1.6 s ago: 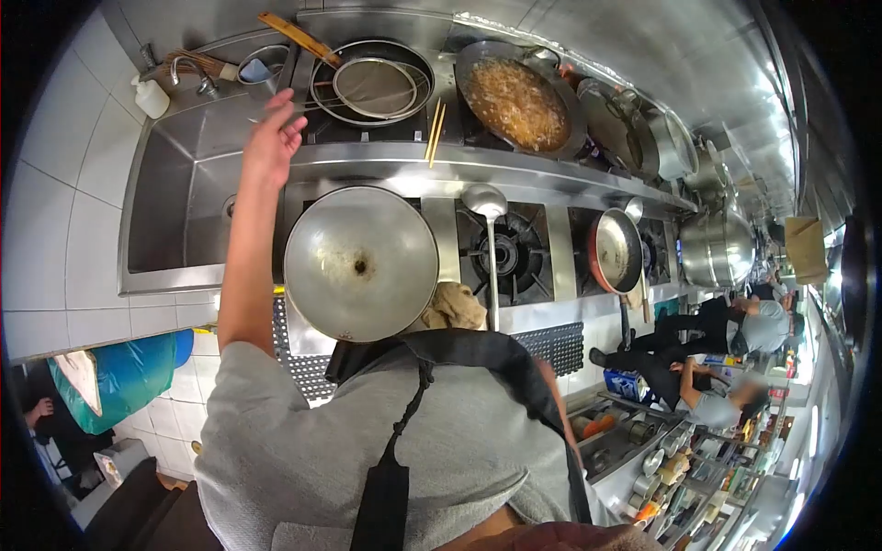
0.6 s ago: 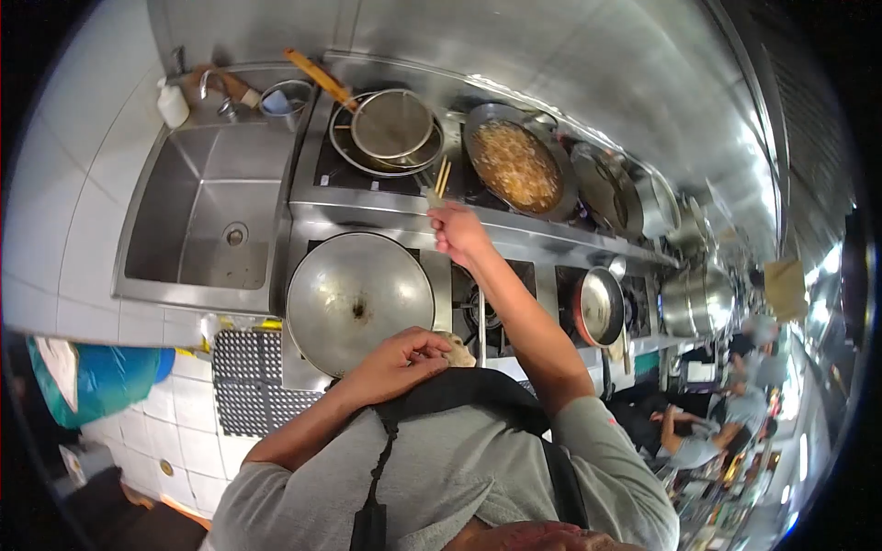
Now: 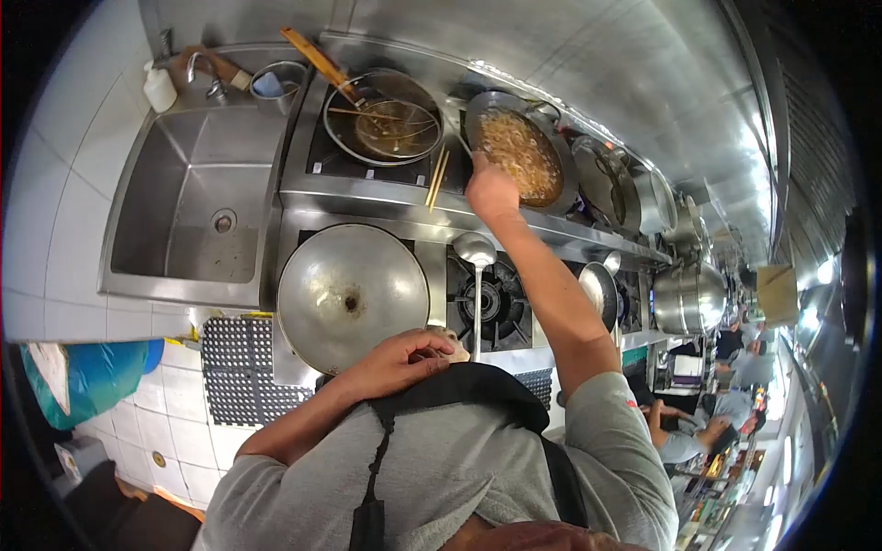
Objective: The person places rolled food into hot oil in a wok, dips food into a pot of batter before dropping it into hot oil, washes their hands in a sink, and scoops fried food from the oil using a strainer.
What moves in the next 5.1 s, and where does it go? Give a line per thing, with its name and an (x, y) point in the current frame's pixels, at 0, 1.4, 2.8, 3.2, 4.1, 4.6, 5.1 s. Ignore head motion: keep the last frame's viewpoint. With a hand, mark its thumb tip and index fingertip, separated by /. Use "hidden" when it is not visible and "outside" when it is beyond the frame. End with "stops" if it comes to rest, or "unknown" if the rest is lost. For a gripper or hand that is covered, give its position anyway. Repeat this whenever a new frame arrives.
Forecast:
round fine-mesh metal skimmer: hidden (515, 150) (553, 145) (530, 152) (536, 154) (529, 161) (552, 165)
left hand: (442, 363)/(452, 353) (456, 369)/(461, 363) (462, 363)/(465, 357) (452, 359)/(457, 353) unknown
right hand: (479, 172)/(480, 161) (536, 262)/(541, 248) (542, 246)/(544, 237) (535, 249)/(531, 240) (550, 253)/(542, 244) (545, 256)/(538, 249) (560, 267)/(554, 260)

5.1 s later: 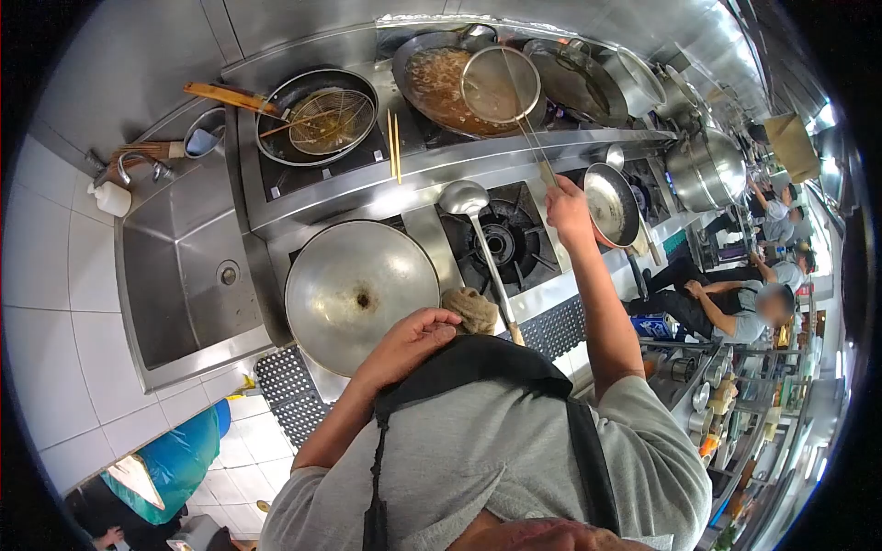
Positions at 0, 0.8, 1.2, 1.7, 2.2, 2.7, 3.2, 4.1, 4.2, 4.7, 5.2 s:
round fine-mesh metal skimmer: (500, 84) (466, 64) (334, 100) stops
pair of long pale spring rolls: hidden hidden hidden hidden (628, 498) (628, 498) (633, 502) (600, 513) (603, 513) (623, 470) (597, 342)
long pale spring roll: hidden hidden hidden hidden (618, 501) (618, 501) (626, 506) hidden hidden hidden (582, 346)
left hand: (453, 330)/(460, 322) (451, 332)/(459, 324) (446, 336)/(454, 325) (476, 345)/(484, 343) (557, 376)/(553, 375) (587, 407)/(579, 406) (595, 439)/(582, 432) (620, 461)/(614, 455) (620, 458)/(613, 453) (607, 443)/(600, 436) (565, 335)/(578, 332)
right hand: (549, 187)/(540, 182) (519, 169)/(510, 162) (394, 184)/(385, 183) (530, 315)/(528, 307) (614, 418)/(617, 416) (627, 489)/(626, 505) (638, 480)/(636, 501) (604, 518)/(601, 514) (607, 520)/(602, 515) (630, 479)/(623, 471) (623, 371)/(611, 339)

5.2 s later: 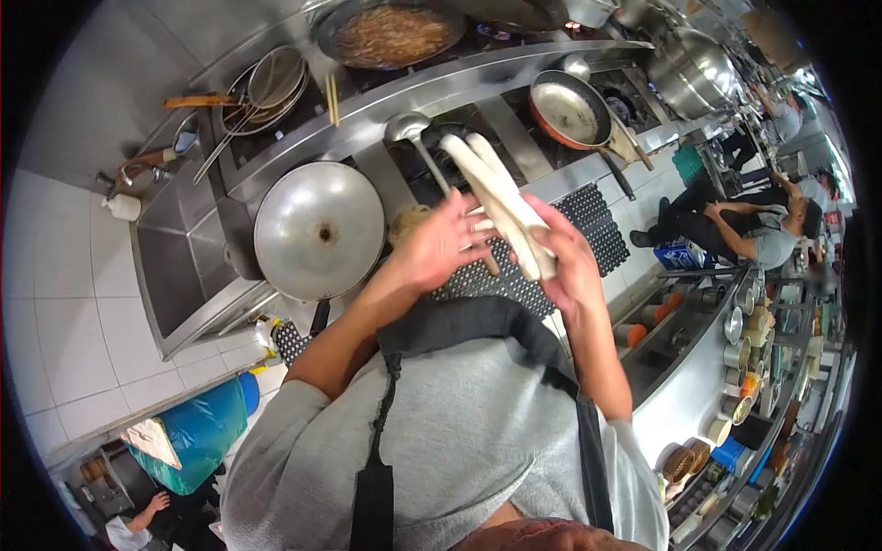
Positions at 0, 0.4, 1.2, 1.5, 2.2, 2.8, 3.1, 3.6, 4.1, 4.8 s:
pair of long pale spring rolls: (499, 201) (366, 189) (344, 93) (362, 16) (360, 36) (386, 47) (386, 47) (386, 47) (386, 47) hidden
long pale spring roll: (496, 216) (361, 203) (363, 173) (343, 198) (311, 204) (316, 194) (319, 165) (338, 121) (400, 11) (356, 37)
left hand: (448, 194)/(486, 200) (321, 160)/(358, 151) (311, 135)/(352, 131) (310, 165)/(331, 165) (278, 177)/(297, 170) (283, 166)/(302, 158) (285, 139)/(305, 127) (289, 111)/(322, 93) (344, 174)/(383, 180) (287, 176)/(317, 173)
right hand: (541, 230)/(527, 200) (397, 185)/(387, 177) (378, 82)/(372, 70) outside (382, 36)/(375, 28) outside (373, 63)/(375, 52) (361, 115)/(360, 98) outside (367, 35)/(373, 27)

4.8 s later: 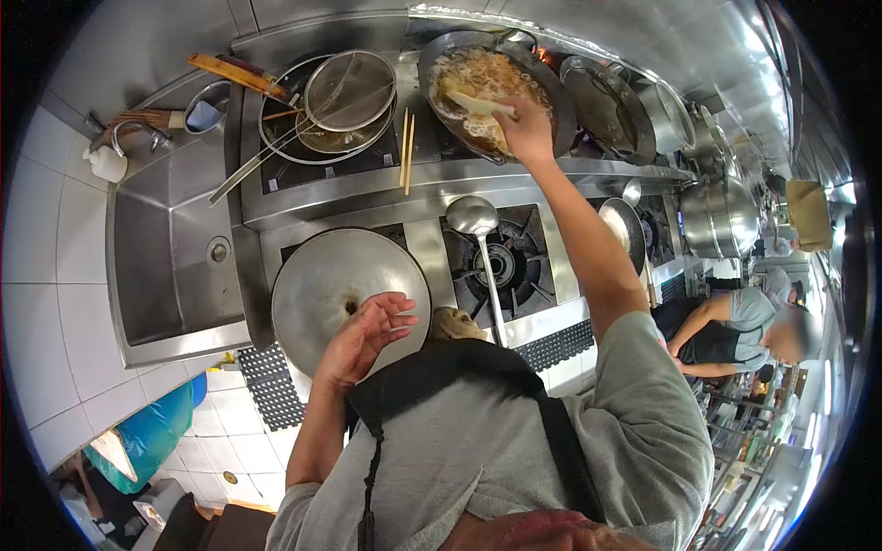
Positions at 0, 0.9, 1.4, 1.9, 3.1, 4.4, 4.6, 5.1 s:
round fine-mesh metal skimmer: (349, 91) (349, 91) (349, 91) (351, 92) (504, 74) (526, 71) (498, 57) (481, 57)
left hand: (373, 301)/(403, 297) (356, 285)/(380, 276) (316, 239)/(322, 232) (274, 193)/(245, 167) (466, 331)/(471, 331) (419, 337)/(427, 335) (413, 347)/(420, 345) (388, 333)/(397, 329)
right hand: (498, 115)/(505, 104) (754, 341)/(746, 330) (536, 376)/(543, 358) (550, 381)/(556, 367) (595, 218)/(592, 208) (612, 181)/(605, 187) (551, 150)/(545, 166) (523, 148)/(513, 160)

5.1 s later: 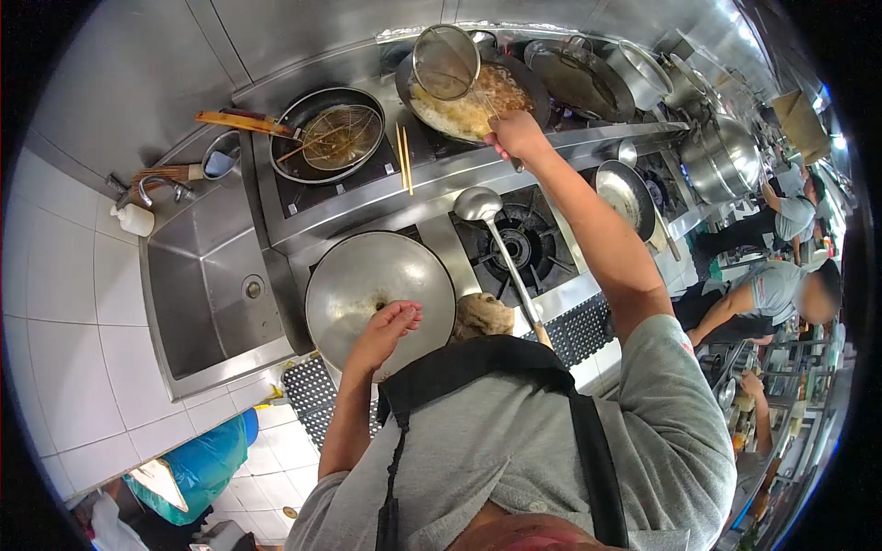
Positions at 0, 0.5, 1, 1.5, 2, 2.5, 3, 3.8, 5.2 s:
round fine-mesh metal skimmer: (446, 62) (447, 79) (494, 71) (522, 63) (491, 64) (502, 75) (506, 64) (484, 74) (481, 79)
right hand: (495, 123)/(490, 136) (498, 144)/(499, 152) (550, 155)/(547, 149) (565, 146)/(561, 143) (528, 132)/(529, 131) (532, 150)/(536, 140) (543, 147)/(543, 142) (523, 150)/(524, 143) (522, 155)/(523, 148)

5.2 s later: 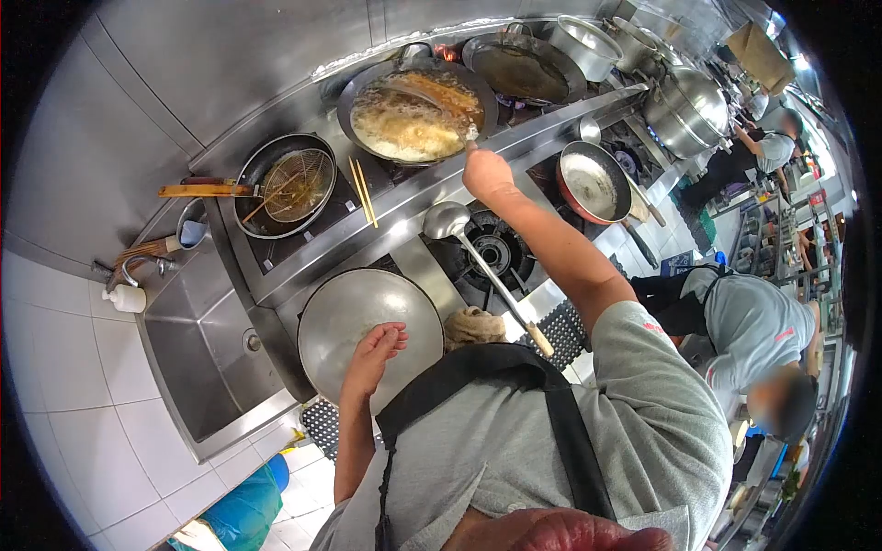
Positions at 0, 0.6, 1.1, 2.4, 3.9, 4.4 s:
round fine-mesh metal skimmer: (418, 96) (408, 89) (412, 85) (403, 99) (442, 96) (437, 96)
right hand: (474, 164)/(474, 156) (472, 155)/(472, 150) (474, 155)/(475, 151) (476, 163)/(474, 154) (517, 166)/(512, 156) (509, 162)/(503, 153)

